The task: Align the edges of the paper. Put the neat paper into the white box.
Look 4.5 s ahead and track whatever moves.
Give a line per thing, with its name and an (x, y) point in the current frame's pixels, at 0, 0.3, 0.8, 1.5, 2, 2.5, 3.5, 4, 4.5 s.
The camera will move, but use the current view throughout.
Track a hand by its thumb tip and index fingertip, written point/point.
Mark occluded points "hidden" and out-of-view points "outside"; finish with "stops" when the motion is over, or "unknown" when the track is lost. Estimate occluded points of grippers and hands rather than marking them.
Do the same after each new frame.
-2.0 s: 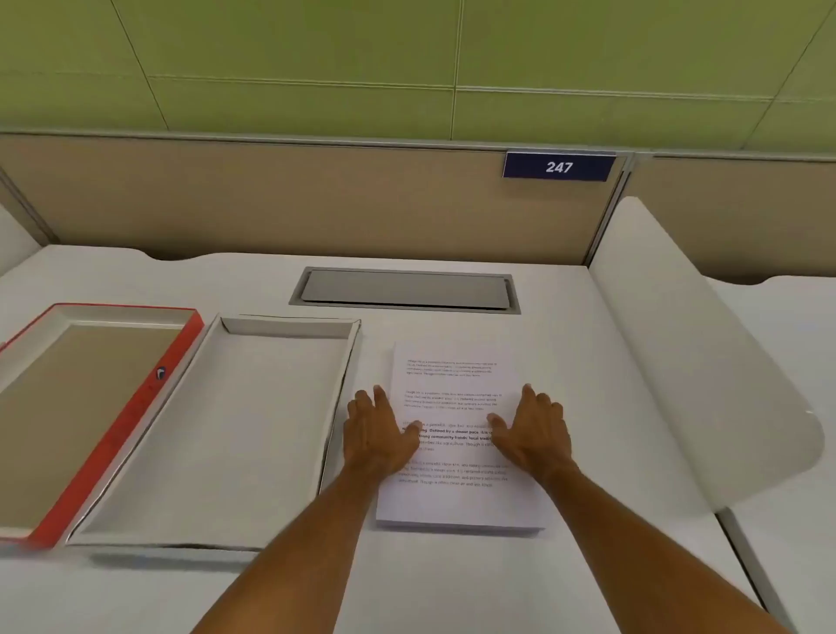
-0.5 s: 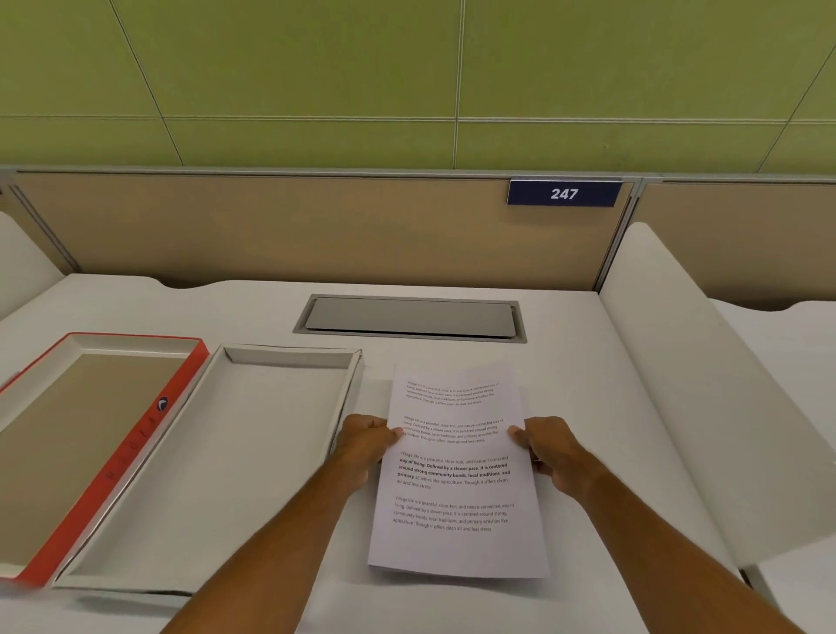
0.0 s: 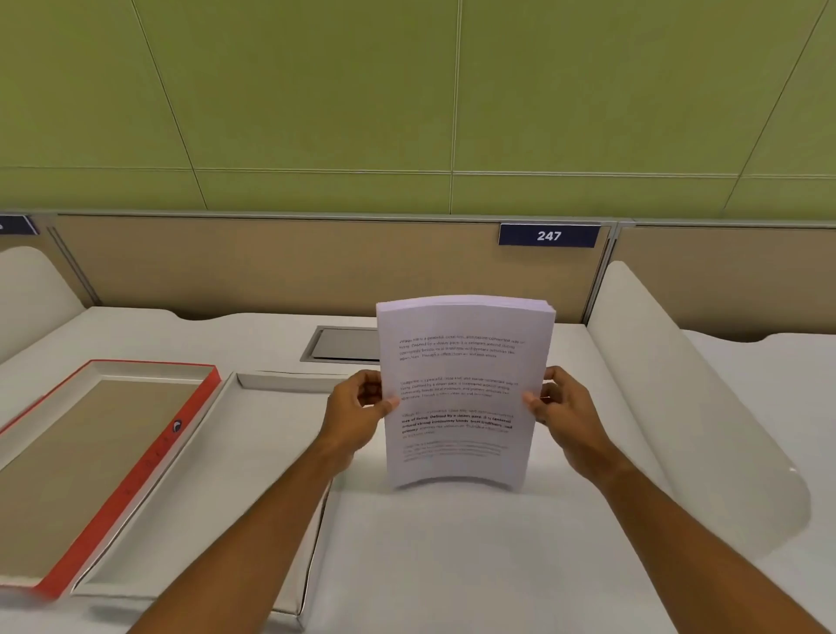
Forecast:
stack of printed paper: (462, 392) (463, 402) (464, 403) (463, 404) (465, 404) (463, 405) (346, 423) (255, 462) (252, 470)
left hand: (396, 397)/(390, 384) (400, 401)/(393, 386) (398, 300)/(398, 330) (388, 300)/(411, 334) (397, 385)/(391, 368) (396, 414)/(390, 401) (268, 410)/(266, 408) (207, 437)/(203, 435) (217, 444)/(198, 438)
right hand: (526, 392)/(524, 384) (523, 401)/(521, 386) (540, 310)/(529, 339) (547, 309)/(519, 345) (520, 398)/(525, 373) (524, 427)/(522, 413) (404, 401)/(405, 410) (316, 440)/(317, 441) (311, 448)/(316, 447)

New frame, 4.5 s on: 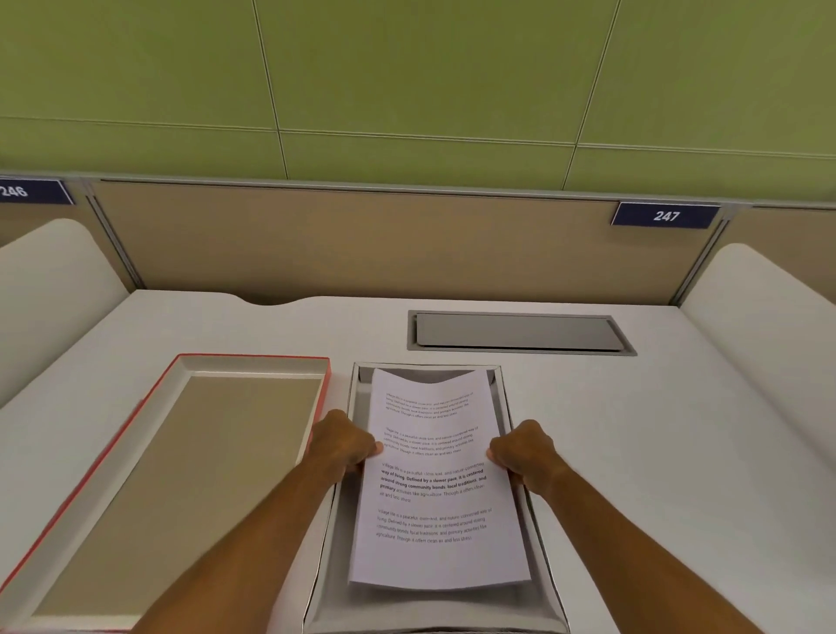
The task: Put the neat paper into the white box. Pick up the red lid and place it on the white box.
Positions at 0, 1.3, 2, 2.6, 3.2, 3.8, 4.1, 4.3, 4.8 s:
stack of printed paper: (436, 476) (431, 484) (431, 484) (420, 493) stops
red box lid: (189, 481) (189, 481) (189, 481) (189, 481) (189, 481) (210, 472) (210, 472) (207, 456) (248, 422)
left hand: (383, 448)/(360, 442) (388, 426)/(380, 453) (378, 582)/(367, 478) (425, 525)/(373, 440) (365, 532)/(303, 456) (293, 505)/(280, 481) (277, 505)/(277, 507) (248, 454)/(254, 462) (73, 347)/(74, 357)
right hand: (491, 448)/(498, 447) (470, 465)/(474, 473) (481, 581)/(488, 486) (419, 517)/(463, 434) (383, 536)/(417, 438) (328, 512)/(382, 429) (324, 506)/(384, 429) (313, 488)/(373, 420) (309, 458)/(314, 467)

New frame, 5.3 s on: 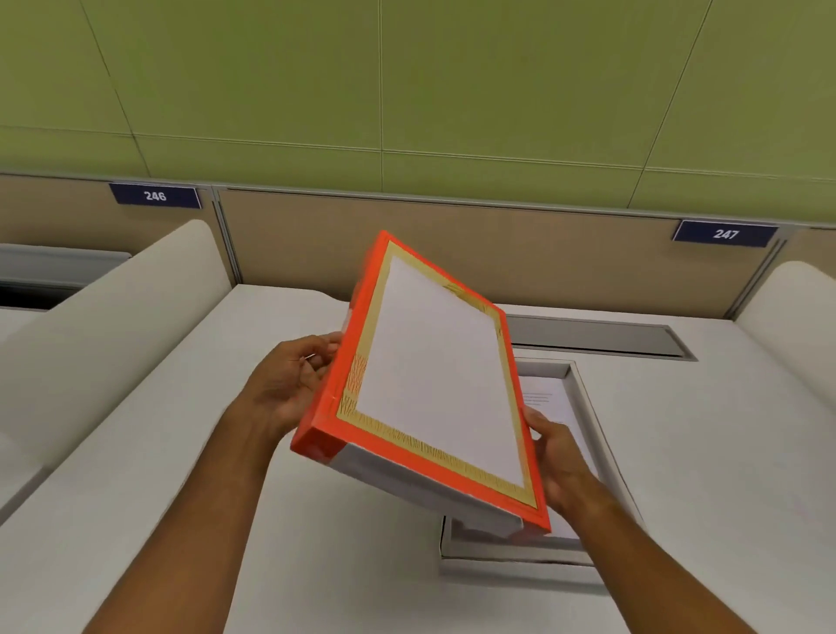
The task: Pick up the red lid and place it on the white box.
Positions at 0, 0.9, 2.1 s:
red box lid: (431, 382) (536, 448) (528, 457)
left hand: (337, 349)/(356, 345) (454, 439)/(445, 451) (444, 431)/(437, 433)
right hand: (520, 412)/(497, 415) (630, 442)/(614, 448) (609, 440)/(612, 442)

